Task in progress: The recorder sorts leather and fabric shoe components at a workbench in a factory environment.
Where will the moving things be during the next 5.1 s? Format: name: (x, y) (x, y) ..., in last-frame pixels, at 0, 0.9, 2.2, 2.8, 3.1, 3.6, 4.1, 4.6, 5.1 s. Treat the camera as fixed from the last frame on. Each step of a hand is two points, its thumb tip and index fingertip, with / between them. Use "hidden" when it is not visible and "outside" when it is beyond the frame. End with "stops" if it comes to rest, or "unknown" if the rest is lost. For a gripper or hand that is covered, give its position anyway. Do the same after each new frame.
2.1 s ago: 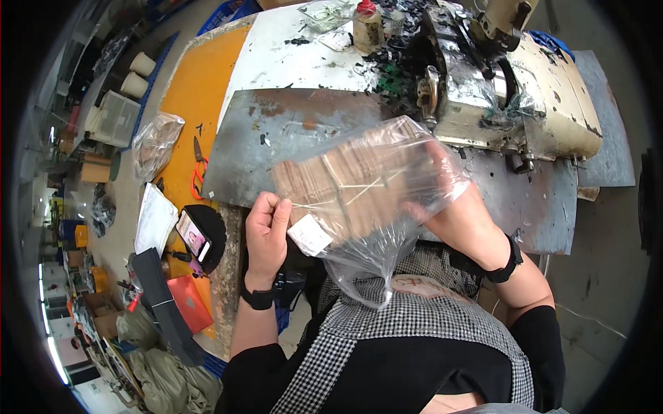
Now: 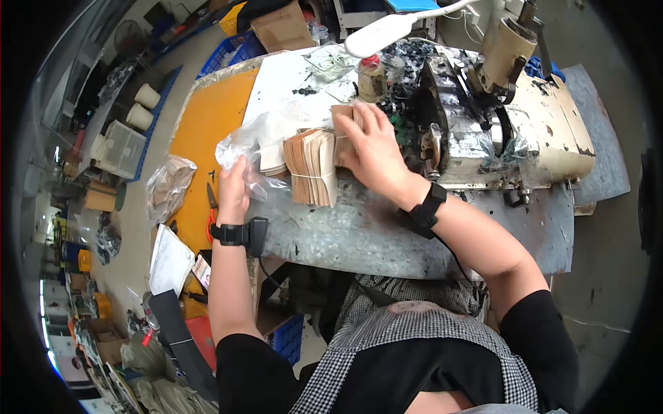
clear plastic bag: (254, 155) (232, 150) (241, 146) (227, 152) stops
banded bundle of brown strips: (345, 126) (385, 120) stops
thick banded stack of cream-backed leather pieces: (311, 166) (328, 161) (352, 152) stops
smaller banded stack of cream-backed leather pieces: (272, 157) (275, 144) (327, 229) (281, 176) stops
stack of tan leather pieces with cream backs: hidden hidden (297, 153) (238, 200) (231, 218) (350, 215) (442, 225) (456, 266) (442, 232)
white rubber band: hidden hidden hidden (240, 193) (224, 213) (350, 211) (429, 220) (476, 238) (498, 218)
left hand: (244, 156)/(246, 149) (292, 158)/(264, 137) (302, 155)/(288, 138) (241, 209)/(241, 192) (220, 229)/(213, 202) (350, 249)/(362, 199) (451, 245)/(449, 212) (439, 296)/(441, 250) (451, 278)/(431, 207)
right hand: (340, 166)/(334, 127) (336, 180)/(337, 168) (350, 239)/(314, 208) (280, 199)/(291, 152) (290, 195)/(271, 152) (374, 226)/(363, 205) (456, 231)/(464, 225) (514, 205)/(510, 210) (476, 233)/(468, 219)

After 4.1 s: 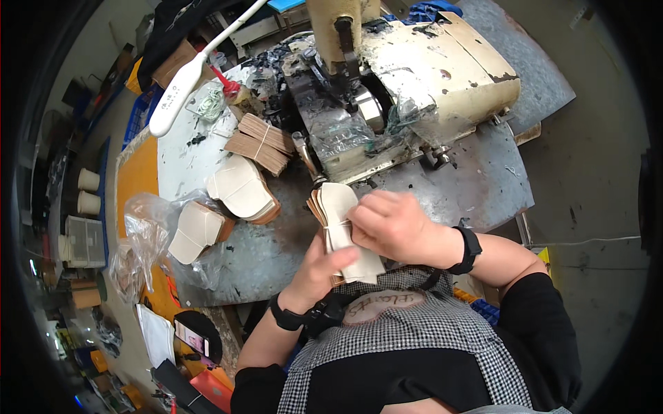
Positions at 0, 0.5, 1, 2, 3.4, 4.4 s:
stack of tan leather pieces with cream backs: (342, 230) (377, 262) (348, 235) (344, 249) (312, 270) (243, 285)
white rubber band: (338, 224) (392, 226) (420, 188) stops
left hand: (353, 249)/(352, 210) (371, 297)/(353, 253) (379, 274)/(329, 213) (341, 255)/(337, 224) (336, 281)/(316, 240) (214, 272)/(245, 249)
right hand: (360, 230)/(364, 222) (413, 181)/(412, 188) (384, 224)/(375, 210) (365, 225)/(355, 215) (323, 272)/(315, 262) (316, 228)/(317, 218)

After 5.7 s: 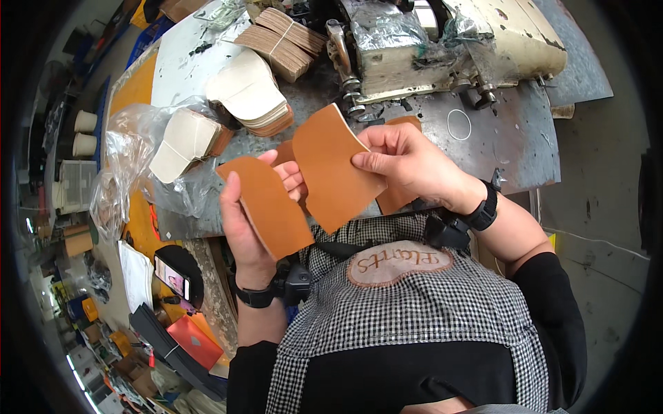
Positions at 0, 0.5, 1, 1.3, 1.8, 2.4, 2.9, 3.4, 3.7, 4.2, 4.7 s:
stack of tan leather pieces with cream backs: (267, 205) (314, 196) (314, 206) (276, 213) (254, 229) (264, 221) (260, 228) (297, 220) (303, 198) (400, 163) (400, 162)
small pile of tan leather pieces: (285, 155) (285, 155) (285, 155) (288, 160) (294, 167) (306, 163) (318, 159) (318, 159) (318, 159) (315, 167) (284, 162)
left hand: (230, 174)/(275, 152) (303, 175)/(295, 148) (308, 182)/(306, 155) (274, 184)/(279, 158) (228, 202)/(242, 182) (246, 185)/(257, 164) (227, 196)/(249, 168) (247, 185)/(279, 147) (269, 171)/(271, 138) (331, 200)/(334, 171) (383, 194)/(371, 155)
right hand: (354, 157)/(345, 163) (328, 195)/(328, 199) (339, 195)/(325, 201) (359, 167)/(356, 174) (302, 182)/(306, 170) (329, 181)/(328, 185) (419, 159)/(418, 154) (358, 220)/(355, 191) (344, 195)/(347, 193) (415, 157)/(422, 129) (415, 173)/(418, 153)

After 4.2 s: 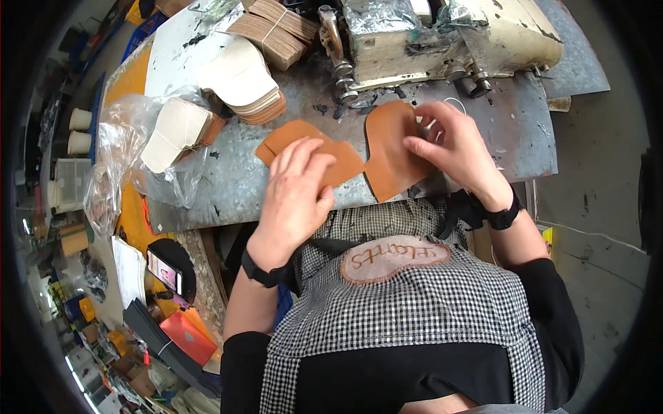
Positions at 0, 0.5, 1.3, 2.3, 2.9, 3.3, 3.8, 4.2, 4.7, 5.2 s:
stack of tan leather pieces with cream backs: (396, 150) (396, 150) (408, 132) (412, 74) (390, 50) (426, 50) (395, 47) (393, 53) (397, 54) (402, 53)
small pile of tan leather pieces: (309, 153) (275, 147) stops
left hand: (325, 187)/(328, 156) (378, 182)/(366, 142) (403, 141)/(402, 113) (389, 88)/(420, 43) (361, 27)/(363, 50) (443, 72)/(432, 13) (363, 15)/(372, 49) (367, 24)/(372, 47) (370, 25)/(373, 45) (378, 17)/(379, 41)
right hand: (411, 144)/(418, 116) (411, 161)/(415, 141) (414, 144)/(407, 118) (439, 80)/(424, 121) (431, 53)/(424, 84) (460, 86)/(447, 105) (434, 48)/(436, 78) (432, 51)/(433, 85) (443, 45)/(443, 80) (448, 46)/(447, 81)

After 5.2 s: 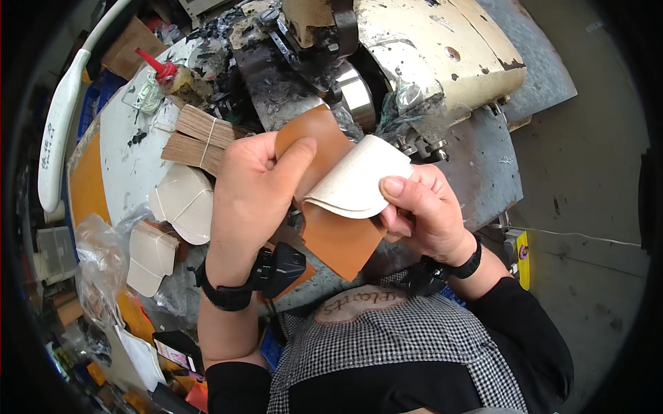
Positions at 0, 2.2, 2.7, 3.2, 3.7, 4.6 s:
stack of tan leather pieces with cream backs: (340, 188) (390, 227) (338, 192) (347, 184) (380, 165) (387, 151)
left hand: (309, 135)/(314, 156) (396, 272)/(380, 171) (296, 163)/(308, 199) (314, 155)/(321, 163) (360, 180)/(346, 137) (358, 263)/(316, 141)
right hand: (390, 178)/(389, 222) (423, 233)/(413, 258) (383, 198)/(376, 233) (394, 180)/(393, 217) (416, 188)/(404, 221) (432, 203)/(396, 217)

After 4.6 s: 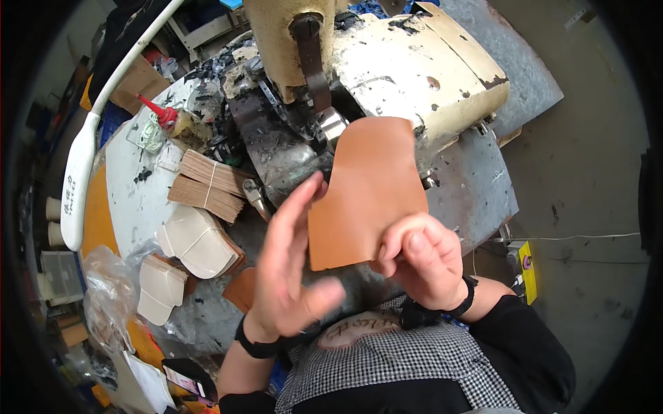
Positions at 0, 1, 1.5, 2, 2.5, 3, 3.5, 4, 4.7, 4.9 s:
stack of tan leather pieces with cream backs: (368, 191) (373, 240) (370, 223) (341, 190) (368, 195) (395, 160) (353, 188) (384, 188) (386, 212) (369, 242)
left hand: (347, 293)/(305, 185) (388, 293)/(432, 275) (366, 272)/(327, 183) (297, 186)/(302, 214) (340, 227)/(339, 205) (327, 184)/(324, 199) (303, 185)/(305, 217) (355, 223)/(349, 204) (356, 232)/(335, 188) (355, 262)/(346, 230)
right hand: (412, 234)/(380, 250) (382, 263)/(386, 291) (381, 242)/(381, 272) (351, 200)/(344, 230) (378, 214)/(379, 248) (401, 168)/(389, 200) (352, 204)/(360, 231) (378, 211)/(374, 237) (400, 250)/(396, 265) (389, 278)/(388, 276)

